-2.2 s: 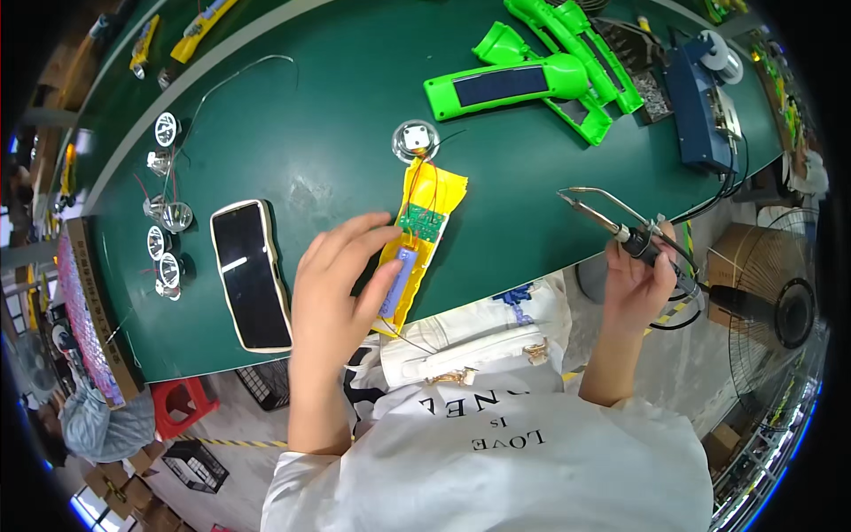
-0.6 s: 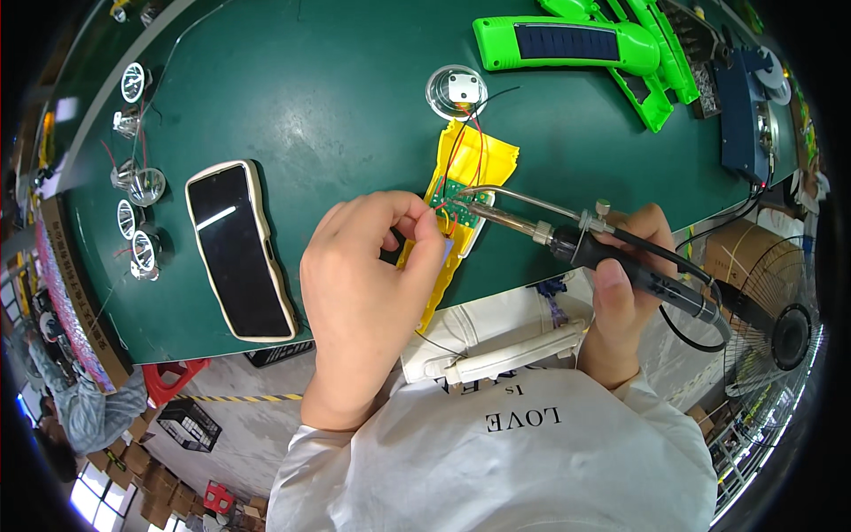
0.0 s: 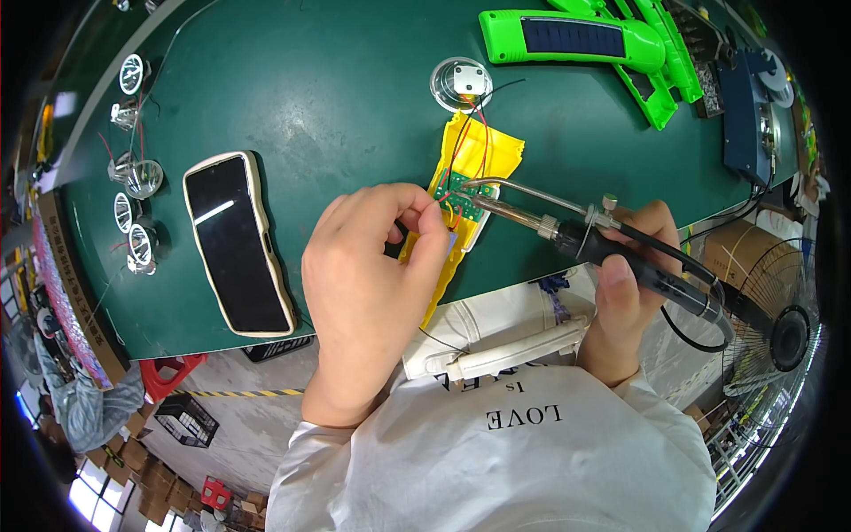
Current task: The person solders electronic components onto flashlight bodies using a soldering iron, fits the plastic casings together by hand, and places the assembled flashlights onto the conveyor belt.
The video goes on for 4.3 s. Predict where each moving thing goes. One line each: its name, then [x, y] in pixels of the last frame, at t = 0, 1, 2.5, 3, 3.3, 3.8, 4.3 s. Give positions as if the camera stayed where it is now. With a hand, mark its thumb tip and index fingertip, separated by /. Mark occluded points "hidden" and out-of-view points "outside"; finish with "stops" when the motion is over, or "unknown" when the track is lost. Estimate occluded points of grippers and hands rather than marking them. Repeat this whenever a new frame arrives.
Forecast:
soldering iron: [588, 243] [600, 215] [573, 249] stops
right hand: [607, 264]/[618, 233] [599, 239]/[608, 200] [565, 261]/[585, 231] stops

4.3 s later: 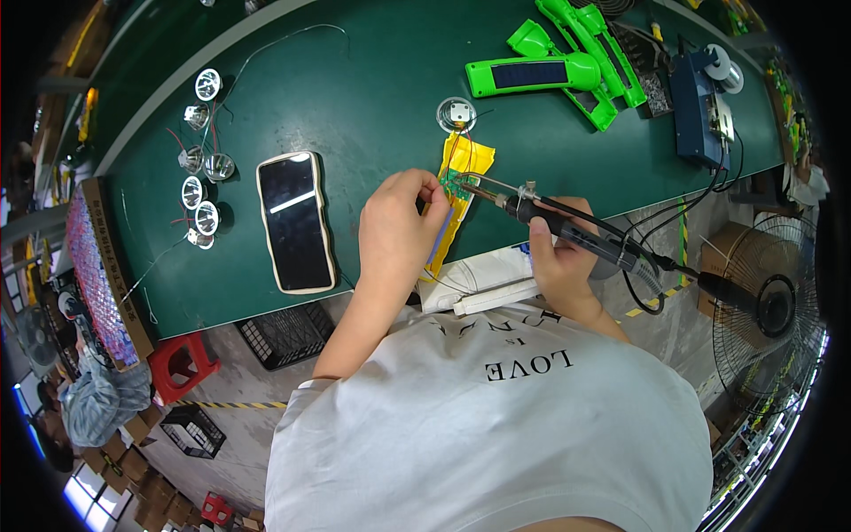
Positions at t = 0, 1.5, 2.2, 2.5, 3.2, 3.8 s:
soldering iron: [532, 211] [573, 217] [553, 215] [544, 213] [537, 210] [538, 209]
right hand: [526, 222]/[540, 202] [571, 229]/[581, 208] [545, 224]/[557, 199] [536, 226]/[543, 199] [530, 222]/[539, 195] [527, 219]/[539, 198]

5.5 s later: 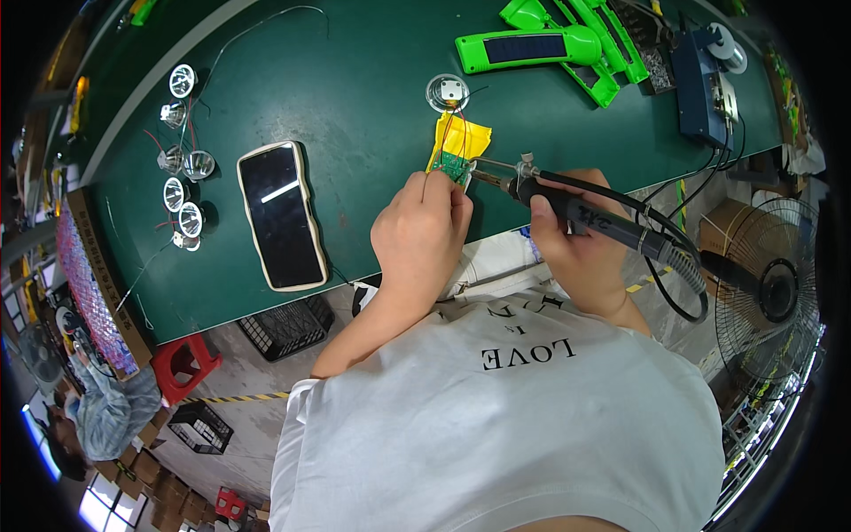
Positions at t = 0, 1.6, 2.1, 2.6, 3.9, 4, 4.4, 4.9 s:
soldering iron: [537, 193] [542, 194] [543, 194] [544, 194] [657, 182] [661, 183] [650, 209] [647, 194]
yellow flashlight body with circuit board: [448, 182] [448, 182] [448, 182] [448, 182] [474, 196] [465, 195] stops
left hand: [451, 194]/[445, 197] [452, 194]/[444, 196] [452, 192]/[444, 196] [453, 191]/[446, 195] [474, 222]/[492, 167] [489, 214]/[506, 156] outside outside
right hand: [530, 209]/[539, 179] [533, 205]/[543, 178] [534, 206]/[543, 185] [535, 208]/[543, 184] [666, 190]/[665, 176] [671, 191]/[668, 177] [660, 220]/[660, 210] [654, 201]/[654, 191]

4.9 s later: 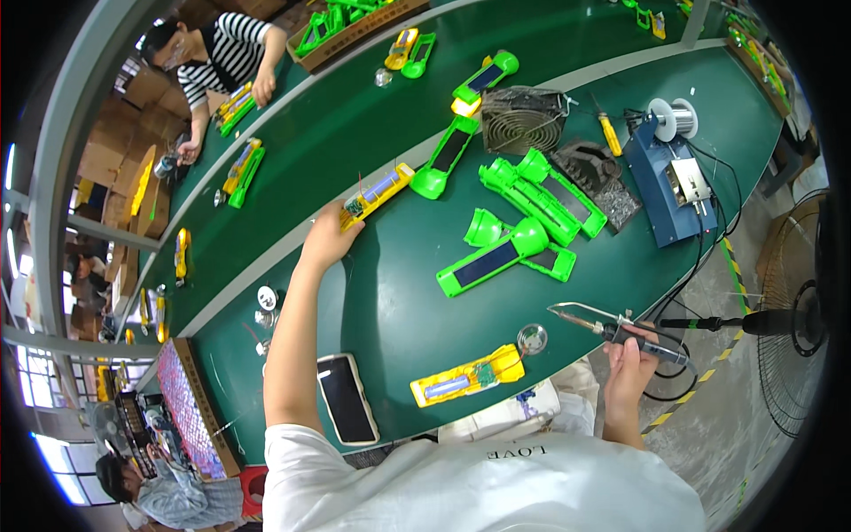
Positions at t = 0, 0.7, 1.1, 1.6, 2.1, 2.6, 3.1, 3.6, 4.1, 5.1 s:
soldering iron: [621, 335] [648, 348] [645, 341] [638, 337] [644, 333] [637, 334] [536, 349] [496, 351] [491, 352] [488, 354]
yellow flashlight body with circuit board: [376, 196] [362, 236] stops
green casing with solar panel: [491, 261] [495, 252] [402, 341] [447, 332] [463, 346] stops
left hand: [360, 224]/[342, 201] [488, 277]/[487, 243] [402, 336]/[394, 316] [450, 340]/[452, 313] [513, 358]/[510, 346] [479, 385]/[479, 381] [426, 382]/[422, 378] stops
right hand: [628, 339]/[629, 328] [662, 355]/[659, 340] [658, 347]/[656, 333] [650, 345]/[646, 328] [656, 338]/[651, 322] [653, 339]/[649, 323] [533, 355]/[535, 337] [484, 356]/[488, 344] stops

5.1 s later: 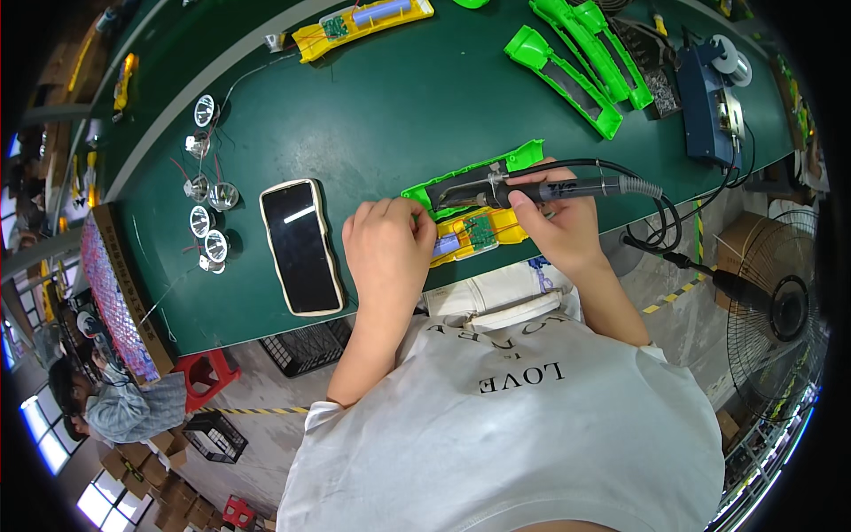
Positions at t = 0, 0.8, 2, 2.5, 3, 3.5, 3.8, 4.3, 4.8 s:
soldering iron: [516, 194] [517, 196] [569, 149] [537, 154] [574, 194] [570, 196] [598, 209] [588, 198] [558, 209]
green casing with solar panel: [472, 182] [472, 182] [472, 182] [453, 187] stops
left hand: [417, 217]/[415, 219] [418, 218]/[416, 219] [416, 215]/[412, 214] [466, 227]/[462, 217] [471, 213]/[471, 210] [464, 198]/[464, 192] [483, 218]/[481, 209] [459, 206]/[458, 199] [458, 204]/[458, 202]
right hand: [509, 197]/[511, 185] [507, 202]/[512, 185] [584, 151]/[575, 136] [546, 156]/[541, 144] [580, 206]/[586, 184] [574, 213]/[579, 185] [590, 220]/[595, 204] [580, 206]/[594, 189] [553, 216]/[556, 203]

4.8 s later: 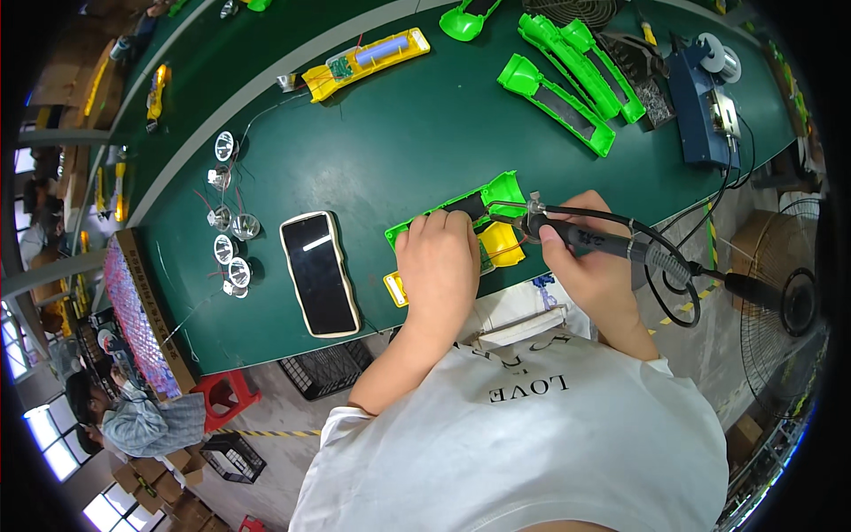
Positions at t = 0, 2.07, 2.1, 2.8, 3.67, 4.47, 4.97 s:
soldering iron: [551, 229] [541, 221] [541, 222] [605, 201] [639, 196] [604, 198] [582, 215]
right hand: [546, 236]/[549, 223] [536, 226]/[541, 217] [536, 226]/[541, 217] [601, 205]/[616, 190] [642, 211]/[660, 197] [604, 205]/[620, 190] [581, 217]/[592, 203]

